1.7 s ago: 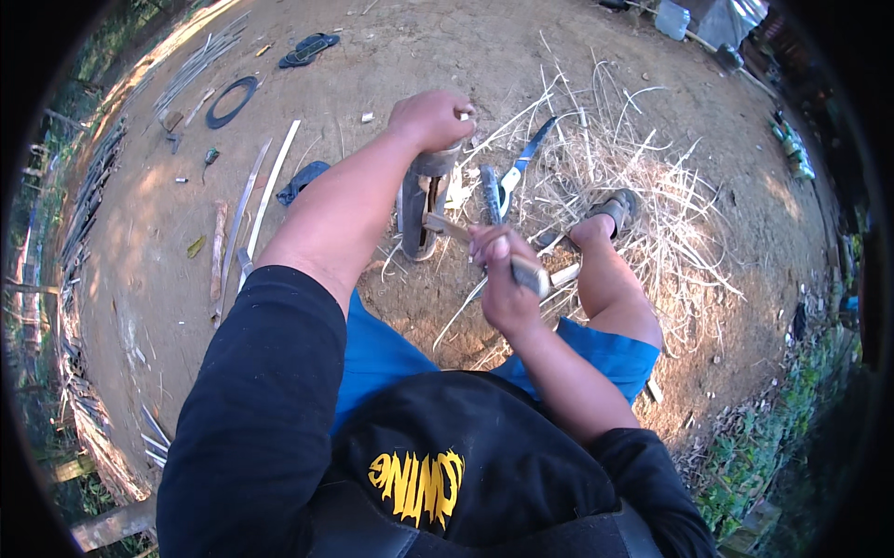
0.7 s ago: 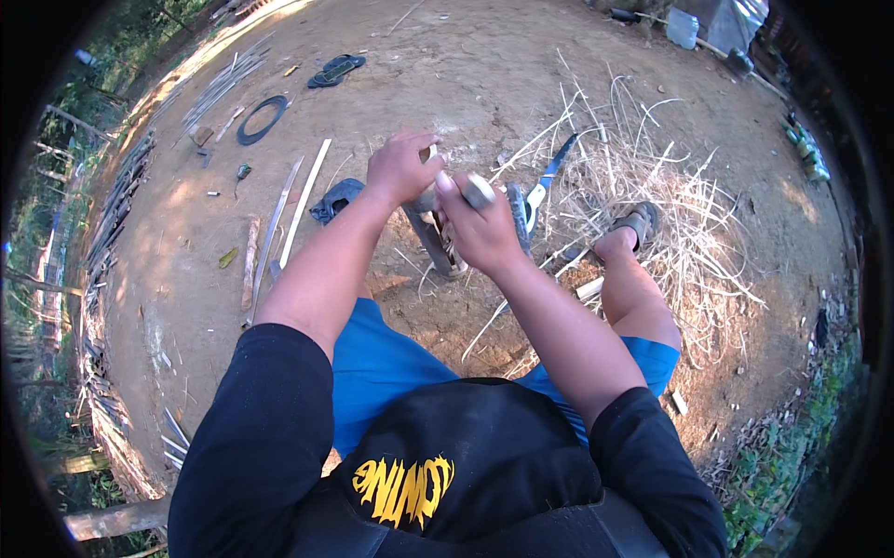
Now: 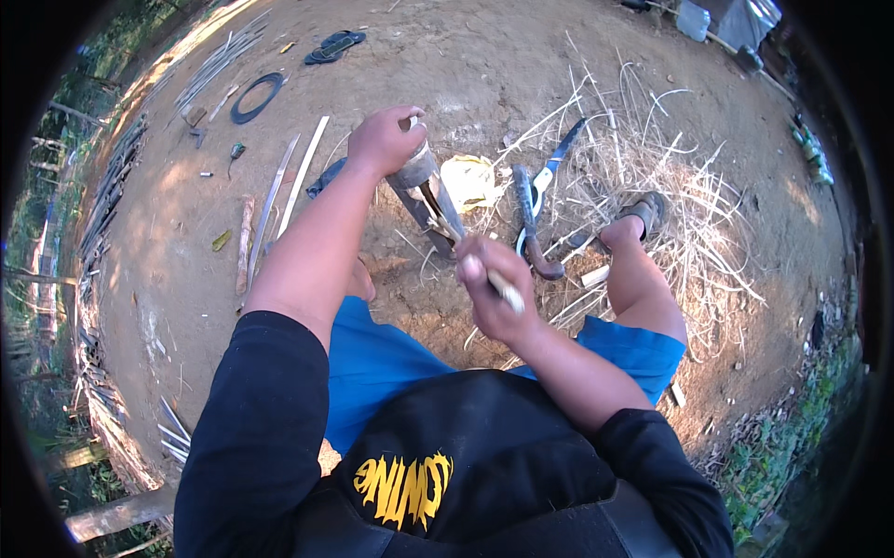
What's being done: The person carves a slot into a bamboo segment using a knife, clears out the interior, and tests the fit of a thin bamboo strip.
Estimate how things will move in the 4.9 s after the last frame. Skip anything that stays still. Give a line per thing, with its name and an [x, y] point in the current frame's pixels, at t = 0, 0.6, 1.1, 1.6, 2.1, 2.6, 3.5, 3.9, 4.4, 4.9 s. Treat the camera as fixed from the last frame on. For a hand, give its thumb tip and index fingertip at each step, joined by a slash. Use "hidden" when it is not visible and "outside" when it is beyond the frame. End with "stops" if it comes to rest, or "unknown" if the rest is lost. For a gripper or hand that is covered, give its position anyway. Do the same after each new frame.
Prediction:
slotted bamboo tube: [423, 195] [447, 218] [429, 195] [451, 218] [432, 207] [434, 201] [418, 188] [434, 194] [432, 185] [406, 186]
wide flat bamboo slat: [475, 254] [504, 198] [480, 280] [499, 164] [447, 151] [472, 129] [444, 118] [486, 123] [472, 118] [375, 141]
left hand: [422, 127]/[418, 113] [459, 153]/[460, 133] [419, 126]/[416, 112] [478, 144]/[474, 126] [421, 134]/[415, 119] [435, 121]/[424, 108] [410, 119]/[401, 107] [443, 112]/[432, 98] [436, 109]/[428, 97] [374, 124]/[374, 112]
right hand: [458, 262]/[463, 273] [486, 180]/[479, 201] [480, 312]/[481, 318] [481, 121]/[482, 147] [429, 125]/[441, 129] [444, 213]/[466, 213] [458, 226]/[472, 223] [453, 213]/[468, 208] [458, 234]/[472, 222] [449, 255]/[460, 246]

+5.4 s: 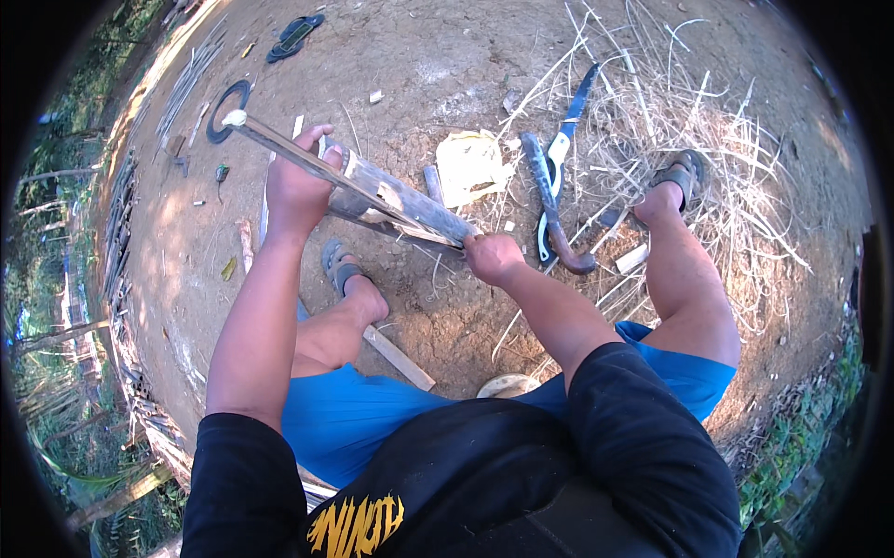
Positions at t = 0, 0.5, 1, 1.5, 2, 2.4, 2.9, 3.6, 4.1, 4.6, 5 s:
slotted bamboo tube: [394, 205] [405, 219] [405, 229] [406, 242] [424, 255] [412, 259] [417, 261] [414, 257] [381, 232] [382, 233] [387, 242]
wide flat bamboo slat: [328, 173] [351, 172] [361, 172] [374, 155] [480, 260] [469, 311] [472, 297] [456, 336] [469, 352] [521, 232] [481, 271]
left hand: [336, 150]/[329, 130] [351, 159]/[340, 139] [359, 168]/[346, 143] [372, 160]/[354, 139] [443, 179]/[433, 139] [434, 192]/[425, 153] [423, 185]/[410, 147] [414, 179]/[400, 144] [310, 180]/[302, 166] [309, 187]/[297, 171] [336, 196]/[310, 168]
right hand: [470, 252]/[476, 250] [494, 277]/[495, 271] [492, 292]/[503, 289] [396, 235]/[418, 147] [425, 226]/[428, 245] [437, 288]/[454, 305] [437, 259]/[450, 286] [413, 326]/[441, 328] [491, 382]/[499, 383] [646, 230]/[660, 237] [517, 298]/[535, 288]

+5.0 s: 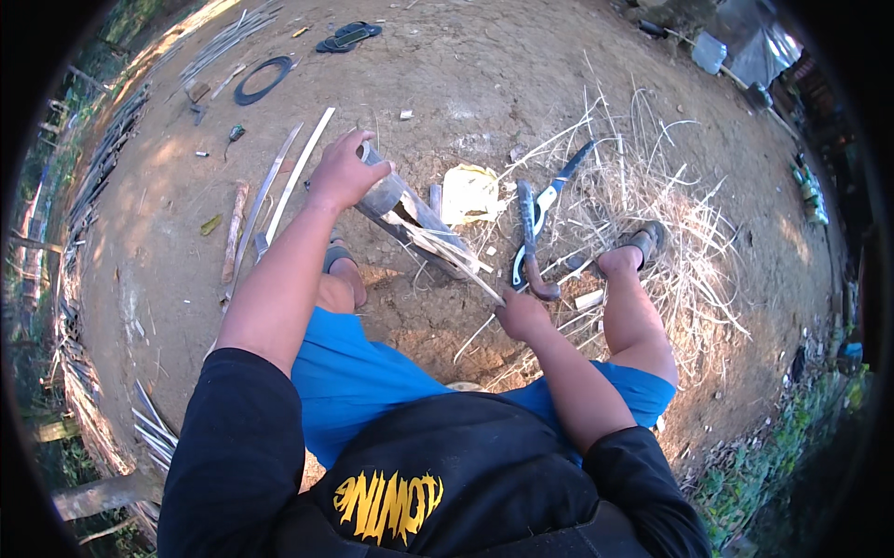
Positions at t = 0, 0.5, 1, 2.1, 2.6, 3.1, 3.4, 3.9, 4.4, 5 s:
slotted bamboo tube: [409, 219] [419, 225] [401, 227] [404, 201] [385, 203] [380, 190] [357, 170] [335, 192] [329, 197] [326, 193]
wide flat bamboo slat: [468, 275] [540, 267] [515, 285] [510, 301] [472, 287] [472, 286] [549, 356] [434, 244] [414, 250] [413, 249]
left hand: [385, 166]/[368, 138] [403, 167]/[375, 137] [375, 176]/[351, 149] [387, 163]/[367, 127] [409, 152]/[400, 118] [404, 141]/[394, 107] [346, 122]/[333, 99] [303, 173]/[277, 152] [298, 187]/[272, 169] [296, 186]/[270, 169]
right hand: [495, 303]/[510, 301] [527, 274]/[526, 265] [554, 311]/[542, 287] [543, 346]/[536, 311] [478, 307]/[474, 276] [481, 309]/[477, 276] [564, 395]/[555, 356] [438, 270]/[436, 272] [419, 263]/[423, 271] [416, 266]/[417, 273]

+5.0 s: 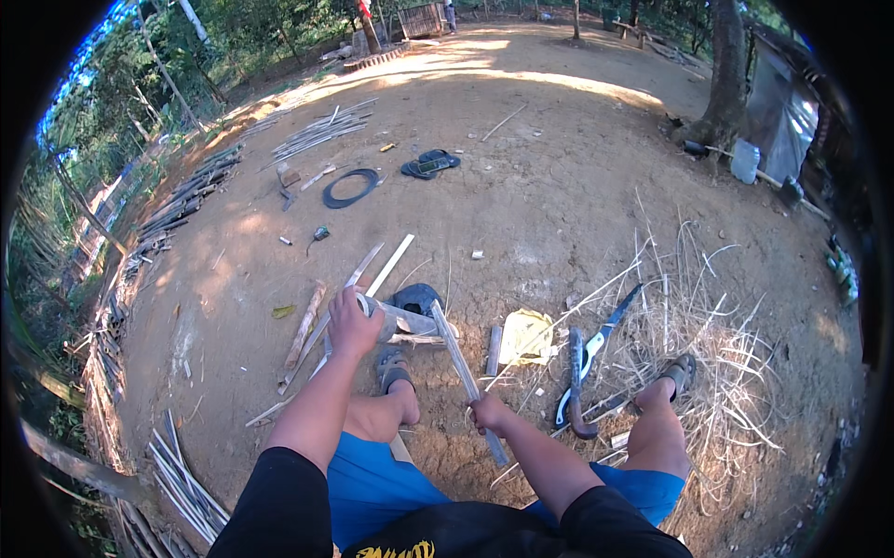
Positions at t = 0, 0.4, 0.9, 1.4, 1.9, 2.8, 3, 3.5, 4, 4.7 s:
slotted bamboo tube: [402, 322] [408, 325] [412, 334] [424, 350] [420, 345] [417, 322] [418, 317] [422, 305] [412, 302] [418, 312]
wide flat bamboo slat: [468, 382] [504, 356] [521, 402] [562, 396] [506, 370] [491, 397] stops
thin pale bamboo splinter: hidden hidden hidden hidden hidden hidden hidden hidden [418, 354] [436, 358]
left hand: [377, 311]/[357, 290] [383, 311]/[361, 287] [401, 326]/[368, 279] [432, 322]/[404, 276] [422, 316]/[401, 269] [373, 273]/[365, 271] [379, 269]/[359, 255] [406, 271]/[385, 246] [398, 290]/[390, 256] [409, 283]/[394, 254]
right hand: [469, 398]/[468, 404] [475, 391]/[474, 396] [523, 433]/[533, 430] [560, 441]/[572, 423] [517, 415]/[528, 393] [518, 434]/[533, 423] [555, 411]/[572, 400] [486, 380]/[501, 355] [444, 365]/[447, 353] [453, 370]/[459, 381]

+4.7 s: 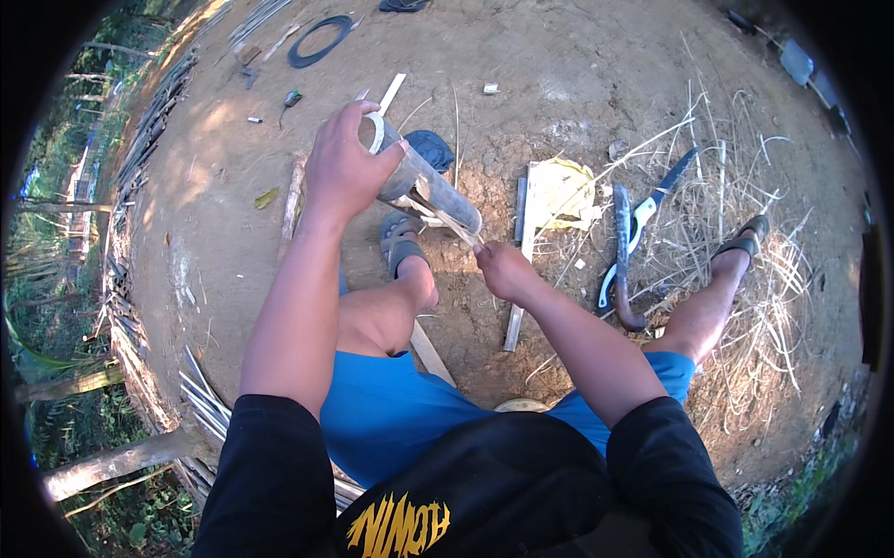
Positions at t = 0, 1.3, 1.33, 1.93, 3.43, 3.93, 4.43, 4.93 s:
slotted bamboo tube: [419, 184] [413, 192] [413, 191] [425, 196] [415, 199] [417, 192] [423, 210] [429, 190]
thin pale bamboo splinter: [453, 226] [511, 312] stops
narrow dark-sided bamboo splinter: hidden hidden hidden [454, 223] [464, 225] [433, 212] hidden hidden
left hand: [399, 145]/[370, 106] [410, 125]/[383, 92] [409, 124]/[382, 92] [425, 117]/[398, 83] [424, 118]/[399, 84] [425, 107]/[404, 80] [433, 125]/[409, 94] [439, 124]/[409, 88]
right hand: [476, 248]/[484, 258] [438, 227]/[452, 195] [436, 225]/[452, 198] [463, 227]/[469, 217] [461, 224]/[473, 222] [487, 220]/[482, 191] [468, 222]/[472, 219] [454, 224]/[464, 214]

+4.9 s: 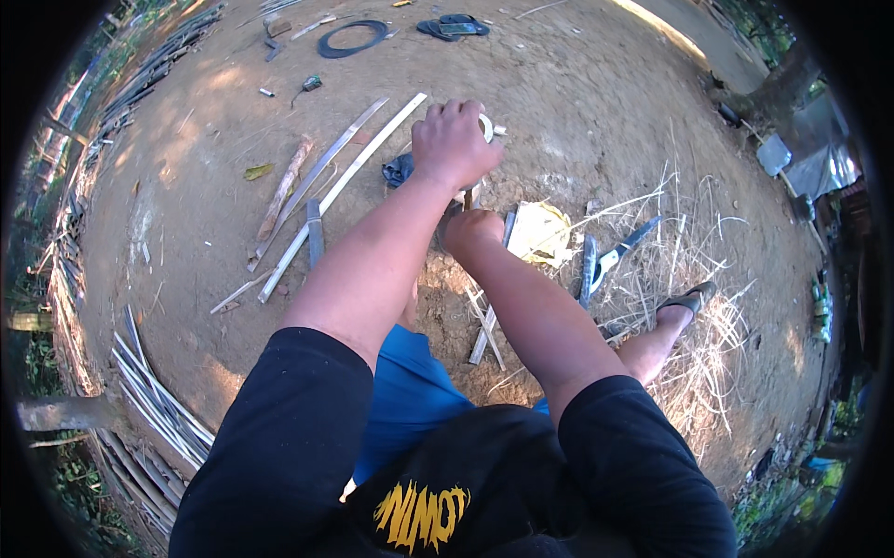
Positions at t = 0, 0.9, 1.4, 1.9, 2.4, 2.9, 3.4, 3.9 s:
slotted bamboo tube: [462, 195] [457, 189] [457, 180] [402, 179] [396, 179] [408, 174] [448, 172] [453, 194]
machete with curved wooden handle: [587, 279] [587, 279] [587, 279] [587, 279] [587, 279] [593, 284] [600, 282] [556, 315]
narrow dark-sided bamboo splinter: hidden hidden hidden [489, 288] [502, 304] stops
left hand: [491, 144]/[473, 107] [484, 137]/[469, 103] [476, 126]/[461, 94] [367, 104]/[357, 91] [347, 107]/[339, 103] [374, 92]/[360, 94] [454, 102]/[443, 82] [477, 129]/[466, 107]
right hand: [459, 234]/[466, 229] [464, 243]/[465, 240] [465, 247]/[465, 245] [508, 334]/[512, 331] [513, 338]/[524, 325] [571, 330]/[584, 319] [565, 314]/[575, 317] [537, 364]/[540, 344]

